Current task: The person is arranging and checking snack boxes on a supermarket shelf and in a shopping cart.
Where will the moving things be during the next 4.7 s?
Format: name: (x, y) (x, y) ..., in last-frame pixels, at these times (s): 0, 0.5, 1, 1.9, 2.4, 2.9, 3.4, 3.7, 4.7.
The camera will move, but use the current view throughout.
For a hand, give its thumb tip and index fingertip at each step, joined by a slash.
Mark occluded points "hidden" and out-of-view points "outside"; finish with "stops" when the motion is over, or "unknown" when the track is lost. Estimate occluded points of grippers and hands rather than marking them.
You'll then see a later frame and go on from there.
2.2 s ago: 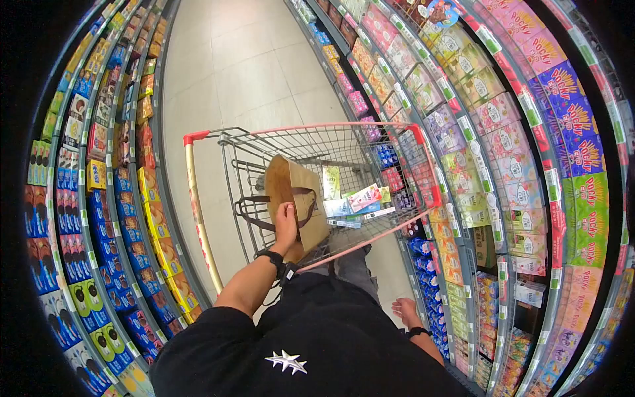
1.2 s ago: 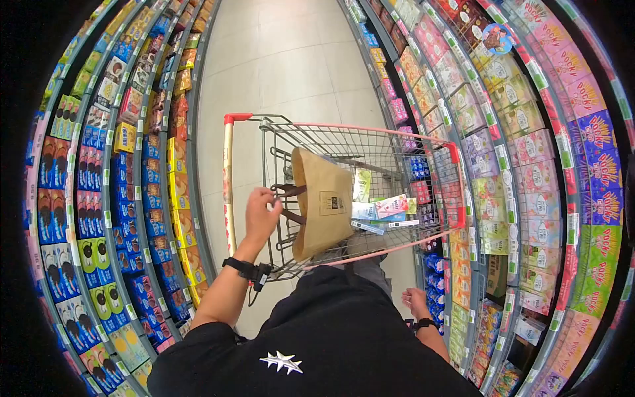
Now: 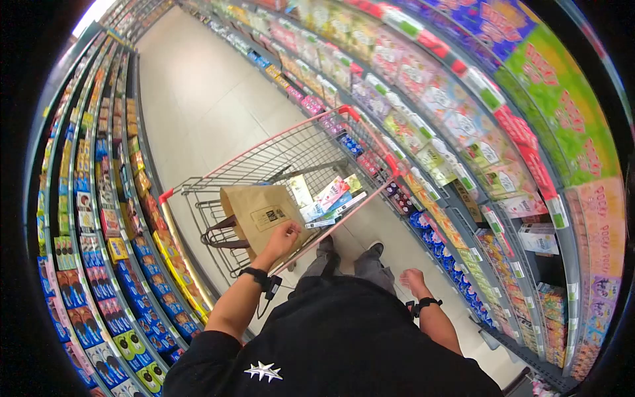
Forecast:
pink Pocky box: (332, 194) (332, 194) (332, 194) (340, 190) (357, 186) (350, 162) (448, 236) (472, 298) (469, 255)
left hand: (297, 230)/(298, 228) (331, 219)/(328, 217) (330, 192)/(320, 184) (328, 193)/(325, 192) (350, 187)/(345, 185) (347, 168)/(344, 164) (443, 241)/(445, 232) (468, 307)/(473, 296) (484, 237)/(484, 236)
right hand: (403, 268)/(402, 269) (435, 274)/(434, 274) (426, 268)/(425, 269) (413, 265)/(412, 268) (417, 272)/(415, 274) (426, 254)/(423, 255) (476, 277)/(477, 266) (483, 314)/(488, 302) (494, 264)/(491, 256)

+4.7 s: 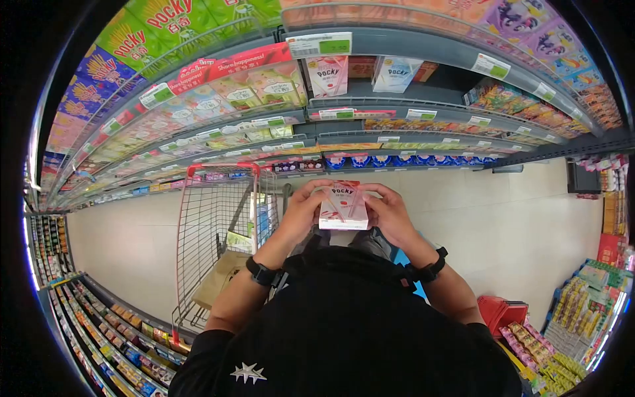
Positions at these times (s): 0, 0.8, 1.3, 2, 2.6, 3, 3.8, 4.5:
pink Pocky box: (343, 205) (327, 134) (347, 79) (343, 88) (342, 89) (346, 93) (338, 95) (343, 109)
left hand: (325, 187)/(332, 182) (306, 139)/(304, 125) (335, 111)/(316, 76) (359, 86)/(326, 74) (362, 81)/(324, 74) (368, 86)/(315, 74) (348, 126)/(311, 104) (274, 217)/(273, 202)
right hand: (365, 193)/(359, 187) (341, 151)/(342, 135) (361, 85)/(361, 70) (361, 90)/(357, 72) (365, 95)/(359, 83) (359, 101)/(356, 86) (352, 106)/(348, 95) (339, 121)/(351, 109)

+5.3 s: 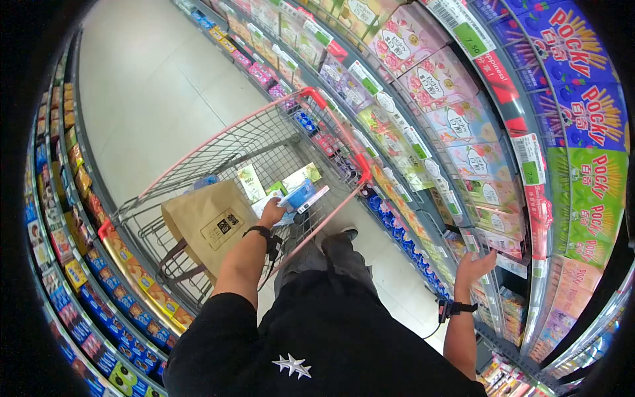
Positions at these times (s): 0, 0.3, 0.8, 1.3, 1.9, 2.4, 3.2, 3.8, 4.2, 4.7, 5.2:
pink Pocky box: (499, 243) (503, 243) hidden hidden (523, 231) stops
light blue and white Pocky box: (298, 197) (299, 192) (303, 188) (300, 179) (376, 151) (481, 319) (494, 308) (497, 299) (533, 286) (534, 273) (531, 266)
left hand: (285, 205)/(279, 197) (289, 198)/(280, 189) (291, 195)/(287, 190) (292, 183)/(287, 181) (346, 158)/(351, 152) (478, 312)/(474, 308) (501, 310)/(506, 292) (501, 305)/(503, 291) (532, 290)/(540, 280) (527, 290)/(544, 271) (536, 276)/(541, 257)
right hand: (474, 250)/(496, 246) (472, 247)/(495, 244) (472, 243)/(495, 242) (477, 235)/(502, 234) (505, 254)/(518, 245) (492, 334)/(501, 314) (500, 321)/(506, 304) (501, 314)/(505, 302) (522, 310)/(536, 301) (522, 292)/(538, 283) (526, 286)/(539, 275)

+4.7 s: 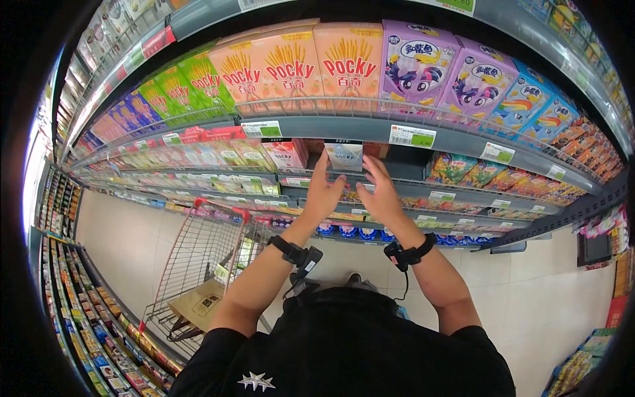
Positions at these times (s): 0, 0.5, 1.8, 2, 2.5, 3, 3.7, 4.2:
left hand: (344, 176)/(330, 144) (343, 155)/(332, 139) (279, 285)/(281, 278) (274, 299)/(277, 294) (241, 292)/(245, 286) (227, 288)/(228, 286) (243, 276)/(236, 272) (240, 276)/(239, 276)
right hand: (360, 182)/(364, 153) (354, 173)/(371, 146) (260, 296)/(264, 283) (201, 269)/(204, 260) (143, 267)/(140, 262) (186, 278)/(184, 275) (227, 279)/(227, 277) (227, 280)/(227, 279)

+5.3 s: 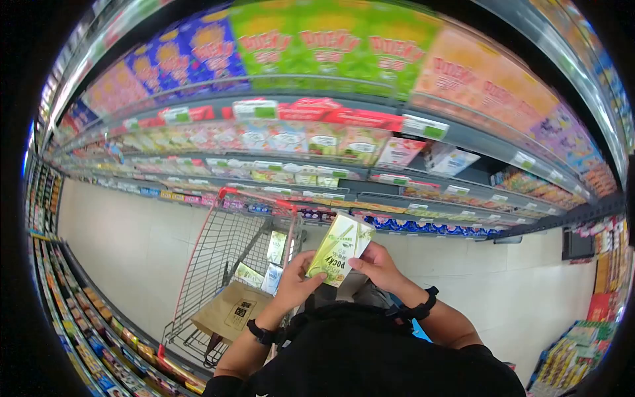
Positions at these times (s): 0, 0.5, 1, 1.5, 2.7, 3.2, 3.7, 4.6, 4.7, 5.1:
green matcha Pocky box: (340, 249) (404, 266) (398, 266) (342, 263) (346, 276) (383, 258) (385, 246) (391, 220) (390, 213) (379, 206)
left hand: (324, 274)/(320, 250) (400, 256)/(394, 236) (397, 250)/(390, 232) (332, 231)/(334, 229) (339, 257)/(341, 246) (379, 237)/(378, 236) (381, 237)/(377, 227) (353, 185)/(357, 173) (341, 195)/(346, 182) (328, 205)/(333, 190)
right hand: (351, 258)/(348, 240) (454, 324)/(445, 314) (445, 314)/(440, 304) (403, 325)/(396, 317) (390, 325)/(386, 319) (411, 247)/(399, 239) (397, 253)/(393, 235) (385, 225)/(391, 216) (387, 221)/(393, 212) (376, 210)/(381, 201)

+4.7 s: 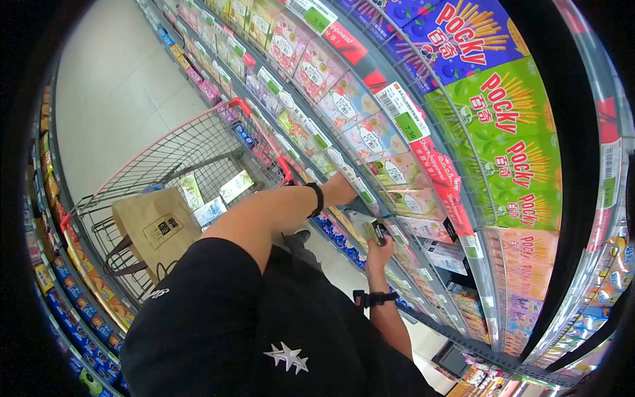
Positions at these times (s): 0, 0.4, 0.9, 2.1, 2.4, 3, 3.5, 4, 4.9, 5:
green matcha Pocky box: (368, 229) (363, 215) (358, 205) (357, 203) (351, 195) (351, 195) (351, 195) hidden hidden hidden
light blue and white Pocky box: (214, 224) (214, 224) (214, 224) (214, 224) (214, 224) (214, 224) (214, 224) (214, 224) (203, 204) (200, 201)
left hand: (353, 188)/(365, 179) (343, 191)/(355, 181) (355, 186)/(370, 174) (341, 200)/(356, 187) (304, 216)/(314, 205) (220, 269)/(221, 261) (196, 271)/(197, 266) (199, 230)/(198, 227) (198, 217)/(202, 211) (195, 210)/(197, 203)
right hand: (368, 238)/(377, 235) (365, 221)/(374, 217) (363, 210)/(364, 209) (352, 213)/(363, 206) (346, 231)/(351, 222) (324, 271)/(321, 265) (315, 282)/(312, 277) (286, 259)/(286, 256) (291, 259)/(290, 257) (294, 255)/(292, 252)

